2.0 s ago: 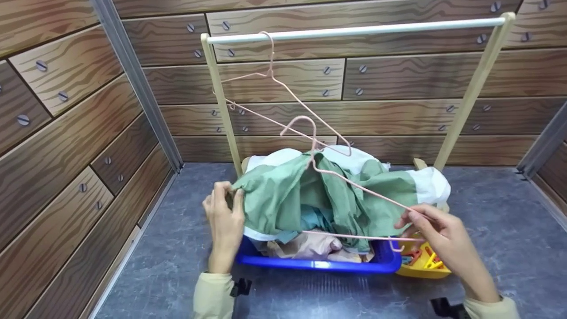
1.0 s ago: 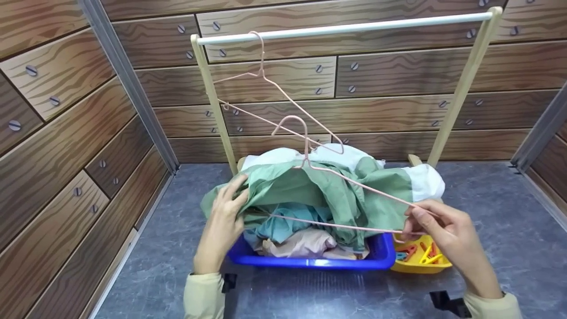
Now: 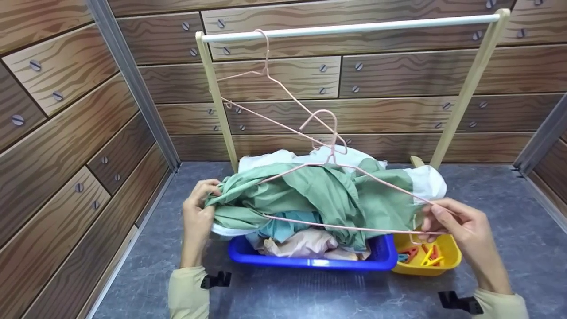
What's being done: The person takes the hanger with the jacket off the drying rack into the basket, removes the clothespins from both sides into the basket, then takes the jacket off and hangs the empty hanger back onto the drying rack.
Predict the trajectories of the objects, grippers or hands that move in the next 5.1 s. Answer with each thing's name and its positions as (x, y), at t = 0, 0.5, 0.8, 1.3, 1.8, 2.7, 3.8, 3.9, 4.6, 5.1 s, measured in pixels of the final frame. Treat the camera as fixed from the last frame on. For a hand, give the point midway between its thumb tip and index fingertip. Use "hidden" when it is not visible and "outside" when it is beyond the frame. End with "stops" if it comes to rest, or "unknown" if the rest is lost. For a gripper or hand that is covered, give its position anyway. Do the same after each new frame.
pink wire hanger: (335, 193) (339, 188) (341, 188) (364, 177) (375, 164) (369, 167) (360, 172) (362, 170) (368, 170) (380, 181)
left hand: (230, 201) (226, 202) (229, 200) (235, 191) (263, 198) (295, 227) (276, 218) (275, 216) (235, 160) (232, 137)
right hand: (432, 213) (434, 214) (439, 213) (466, 211) (473, 207) (465, 206) (460, 207) (460, 207) (477, 209) (495, 224)

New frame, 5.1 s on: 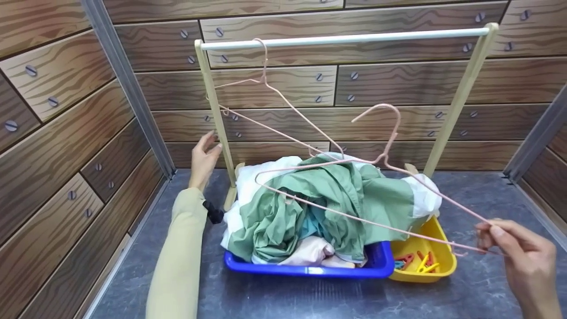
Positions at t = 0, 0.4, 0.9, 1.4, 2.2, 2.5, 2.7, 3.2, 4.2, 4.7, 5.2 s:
pink wire hanger: (377, 188) (395, 178) (444, 111) (421, 96) (381, 102) (371, 102) (370, 103) (373, 107) stops
green and white jacket: (322, 202) (322, 202) (322, 202) (322, 202) (322, 202) (322, 202) (322, 202) (322, 202) (313, 203) (308, 202) (303, 201)
left hand: (229, 144) (231, 140) (231, 140) (232, 141) (232, 142) (233, 141) (232, 141) (235, 157) (272, 188) (267, 185) (267, 171)
right hand: (489, 230) (513, 225) (554, 175) (512, 130) (459, 132) (443, 139) (440, 139) (449, 171) (375, 176) (354, 186) (351, 180)

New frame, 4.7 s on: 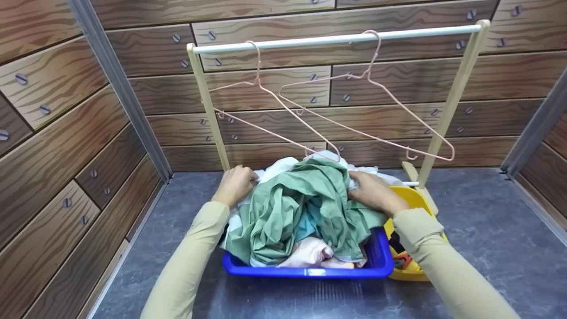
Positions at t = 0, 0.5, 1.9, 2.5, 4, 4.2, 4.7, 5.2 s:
green and white jacket: (306, 203) (301, 203) (301, 214) (300, 210) (301, 208) (302, 214) (303, 221) (300, 221)
left hand: (264, 187) (264, 173) (289, 225) (281, 182) (280, 183) (287, 206) (286, 234) (298, 220)
right hand: (351, 186) (348, 180) (331, 229) (352, 182) (344, 183) (346, 189) (332, 222) (335, 233)

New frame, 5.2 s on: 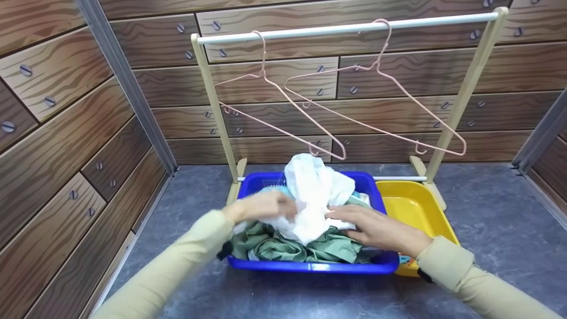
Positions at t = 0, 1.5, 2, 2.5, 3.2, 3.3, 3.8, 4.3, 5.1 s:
left hand: (303, 215) (298, 177) (296, 199) (290, 192) (247, 223) (247, 231) (247, 228) (258, 228) (268, 223)
right hand: (340, 227) (342, 174) (342, 193) unknown

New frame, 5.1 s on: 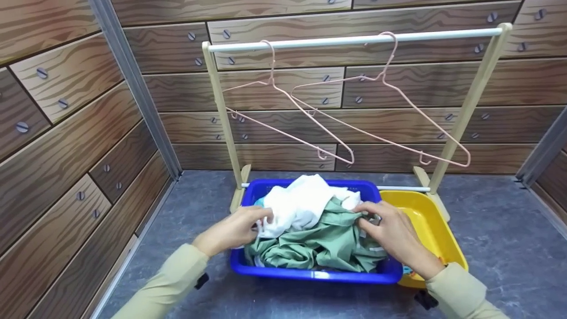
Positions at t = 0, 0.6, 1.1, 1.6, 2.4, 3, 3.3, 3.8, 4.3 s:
right hand: (361, 219) (361, 233) (361, 232) (363, 233) (362, 233) (363, 233) (363, 234) (370, 233) (374, 233)

